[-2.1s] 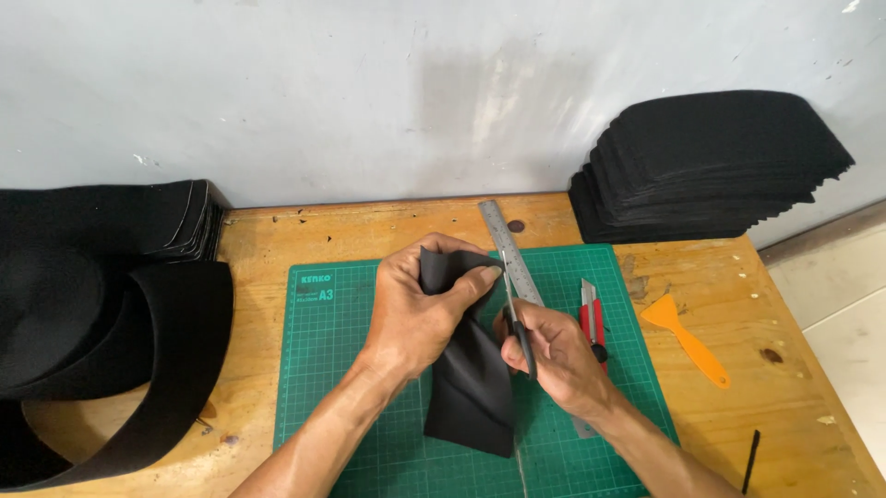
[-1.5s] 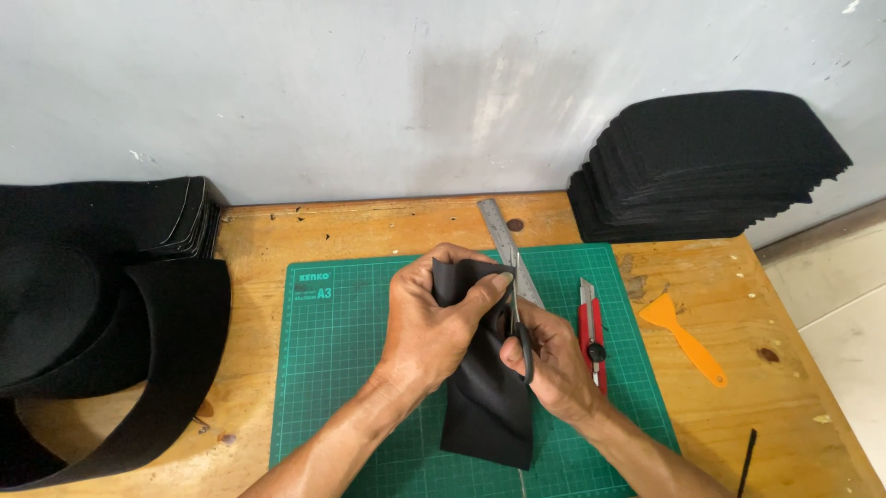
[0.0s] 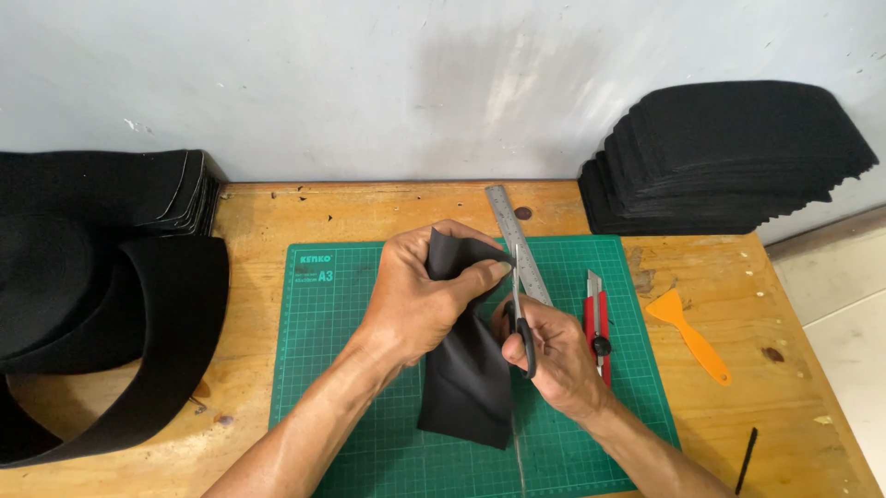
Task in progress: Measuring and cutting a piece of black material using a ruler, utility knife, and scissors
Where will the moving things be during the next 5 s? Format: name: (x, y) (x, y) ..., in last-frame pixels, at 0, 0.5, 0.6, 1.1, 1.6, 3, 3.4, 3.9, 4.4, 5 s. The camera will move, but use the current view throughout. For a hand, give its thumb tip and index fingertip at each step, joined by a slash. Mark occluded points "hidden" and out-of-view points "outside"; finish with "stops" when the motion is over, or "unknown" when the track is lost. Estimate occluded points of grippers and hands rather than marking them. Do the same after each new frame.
black rectangular piece of material: (468, 349) (452, 345) (448, 345) (441, 345) (444, 343) (421, 338) (419, 340) (380, 326) (383, 337) (415, 347)
black-handled scissors: (518, 307) (512, 308) (511, 309) (510, 308) (507, 310) (505, 314) (505, 317) (550, 278) (577, 273) (566, 261)
left hand: (503, 264)/(499, 260) (495, 268)/(492, 264) (493, 272)/(490, 265) (494, 267)/(487, 261) (493, 270)/(483, 261) (480, 274)/(456, 259) (480, 277)/(458, 263) (431, 248)/(396, 242) (454, 286)/(427, 264) (481, 311)/(464, 279)
right hand: (507, 342)/(518, 356) (507, 345)/(516, 363) (505, 345)/(513, 364) (502, 345)/(515, 364) (500, 346)/(510, 363) (502, 354)/(514, 367) (497, 344)/(503, 360) (545, 311)/(515, 315) (535, 304)/(538, 271) (534, 294)/(558, 268)

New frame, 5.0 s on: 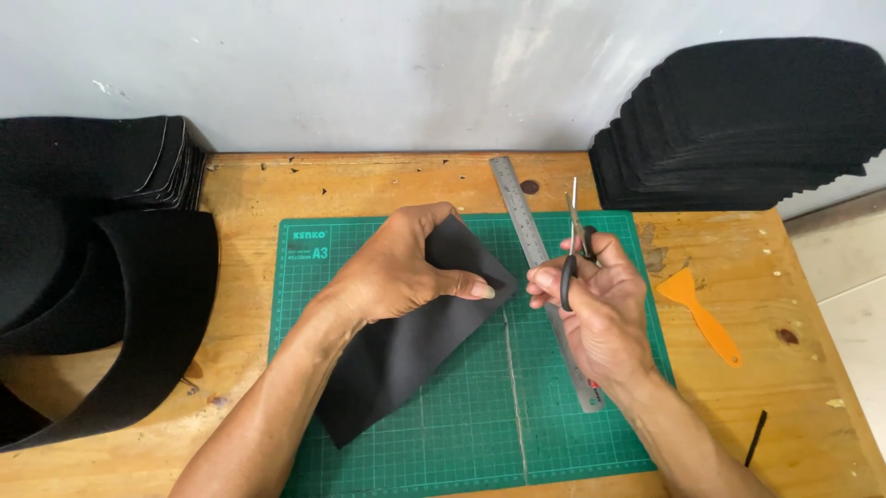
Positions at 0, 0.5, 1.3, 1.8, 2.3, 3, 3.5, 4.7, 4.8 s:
black rectangular piece of material: (413, 329) (419, 326) (427, 326) (419, 322) (422, 323) (417, 322) (423, 326) (443, 340) (443, 340)
black-handled scissors: (574, 238) (551, 254) (527, 281) (521, 287) (518, 289) stops
left hand: (483, 291)/(465, 257) (469, 276)/(452, 273) (489, 239)/(478, 223) (483, 235)/(466, 210) (485, 239)/(451, 213) (481, 237)/(452, 212) (488, 247)/(461, 220) (503, 253)/(478, 229) (501, 254)/(476, 229)
right hand: (540, 274)/(565, 246) (522, 285)/(555, 255) (511, 304)/(514, 323) (507, 315)/(515, 326) (504, 316)/(513, 331) (503, 312)/(515, 332) (504, 320)/(510, 332) (515, 324)/(527, 346) (515, 323)/(523, 344)

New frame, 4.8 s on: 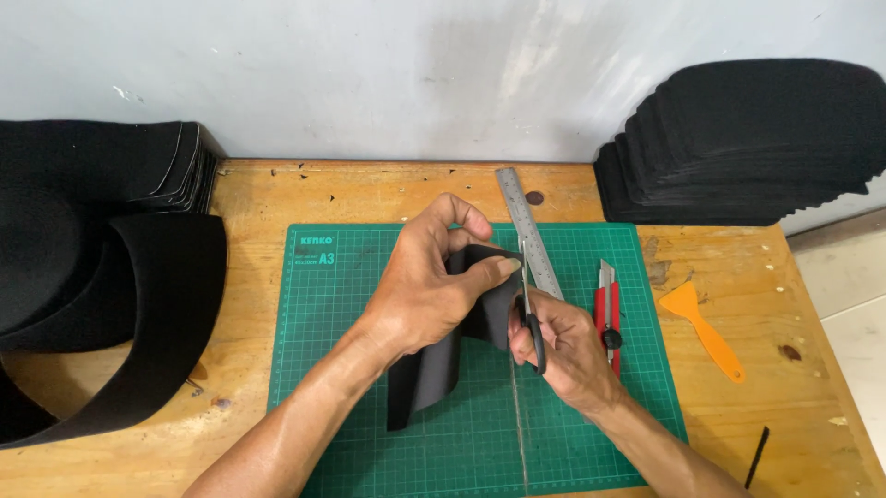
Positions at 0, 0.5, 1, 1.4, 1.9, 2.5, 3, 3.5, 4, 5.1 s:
black rectangular piece of material: (448, 347) (434, 343) (416, 336) (398, 333) (385, 331) (382, 332) (382, 332) (386, 319) (392, 307) (451, 318)
black-handled scissors: (527, 304) (520, 304) (515, 307) (508, 312) (505, 317) (512, 315) (506, 318) (574, 266) (636, 255) (632, 225)
left hand: (508, 264)/(484, 238) (501, 264)/(477, 235) (491, 268)/(469, 238) (476, 271)/(462, 243) (465, 281)/(455, 249) (467, 286)/(456, 250) (469, 290)/(455, 255) (450, 256)/(441, 230) (440, 249)/(432, 225) (450, 287)/(454, 281)
right hand: (520, 332)/(527, 354) (513, 330)/(521, 355) (500, 336)/(511, 357) (504, 344)/(515, 363) (501, 356)/(514, 365) (506, 352)/(515, 358) (498, 358)/(525, 366) (586, 303)/(532, 307) (632, 287)/(573, 260) (590, 253)/(617, 236)

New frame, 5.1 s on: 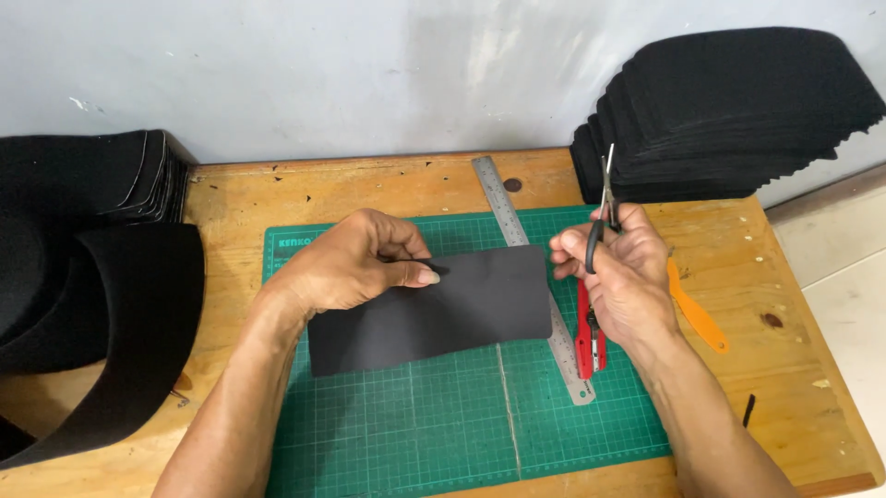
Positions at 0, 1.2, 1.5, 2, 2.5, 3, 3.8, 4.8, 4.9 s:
black rectangular piece of material: (432, 310) (438, 319) (459, 347) (455, 342) (446, 334) (442, 331) (442, 332) (454, 342) (460, 346)
black-handled scissors: (605, 205) (524, 262) (530, 267) (529, 265) (520, 279) (516, 285) stops
left hand: (428, 278)/(432, 273) (437, 228)/(408, 181) (483, 254)/(451, 202) (503, 256)/(499, 238) (474, 232)/(464, 223) (469, 231)/(450, 224) (477, 235)/(456, 232) (485, 244)/(464, 240) (490, 247)/(469, 245)
right hand: (565, 235)/(592, 216) (499, 309)/(528, 267) (496, 296)/(530, 267) (496, 296)/(527, 271) (497, 306)/(520, 321) (489, 310)/(512, 328) (486, 311)/(518, 331) (482, 311)/(505, 330) (486, 317)/(502, 336)

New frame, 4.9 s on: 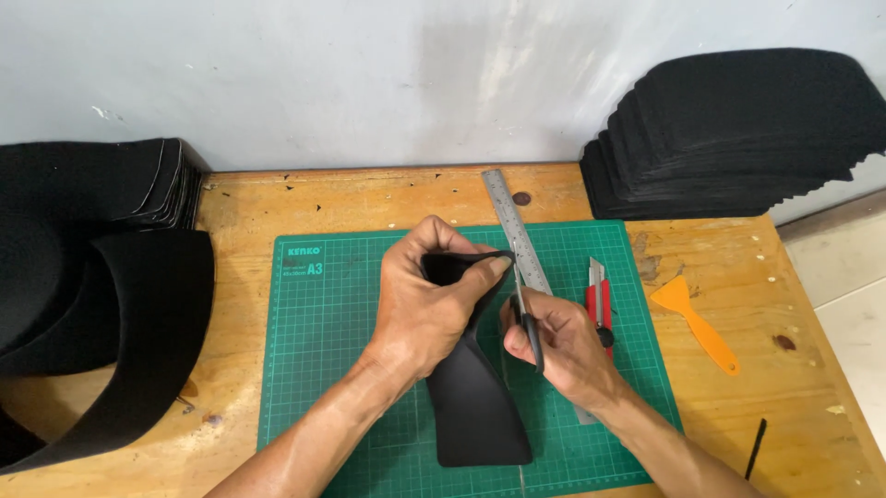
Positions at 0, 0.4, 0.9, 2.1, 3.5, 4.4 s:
black rectangular piece of material: (467, 361) (474, 364) (471, 364) (436, 361) (395, 361) (408, 345)
black-handled scissors: (523, 304) (523, 306) (522, 307) (512, 304) (504, 314) (526, 309)
left hand: (499, 262)/(477, 259) (508, 262)/(482, 270) (508, 262)/(482, 272) (496, 258)/(464, 262) (473, 273)/(449, 266) (470, 251)/(445, 245)
right hand: (493, 332)/(509, 351) (507, 332)/(512, 345) (507, 335)/(513, 345) (501, 335)/(510, 354) (493, 348)/(521, 362) (532, 320)/(529, 352)

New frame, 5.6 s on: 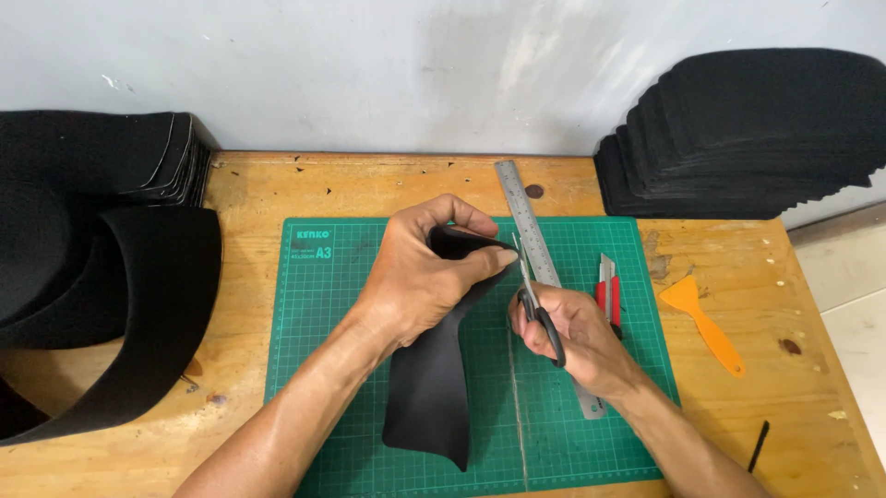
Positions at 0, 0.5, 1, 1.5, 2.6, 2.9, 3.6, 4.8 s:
black rectangular piece of material: (433, 346) (436, 347) (436, 350) (434, 350) (405, 351) (401, 349) (465, 337) (472, 358)
black-handled scissors: (532, 296) (528, 295) (528, 297) (526, 298) (526, 308) (526, 309) (559, 274) (595, 252)
left hand: (512, 254)/(491, 241) (510, 253)/(493, 241) (510, 255)/(493, 242) (505, 256)/(491, 241) (496, 272)/(474, 249) (493, 269)/(471, 245) (502, 239)/(492, 227) (510, 280)/(499, 270)
right hand: (527, 329)/(523, 342) (520, 326)/(532, 348) (522, 331)/(529, 345) (510, 332)/(539, 353) (520, 345)/(537, 358) (518, 346)/(537, 357) (550, 298)/(544, 320) (555, 278)/(583, 254)

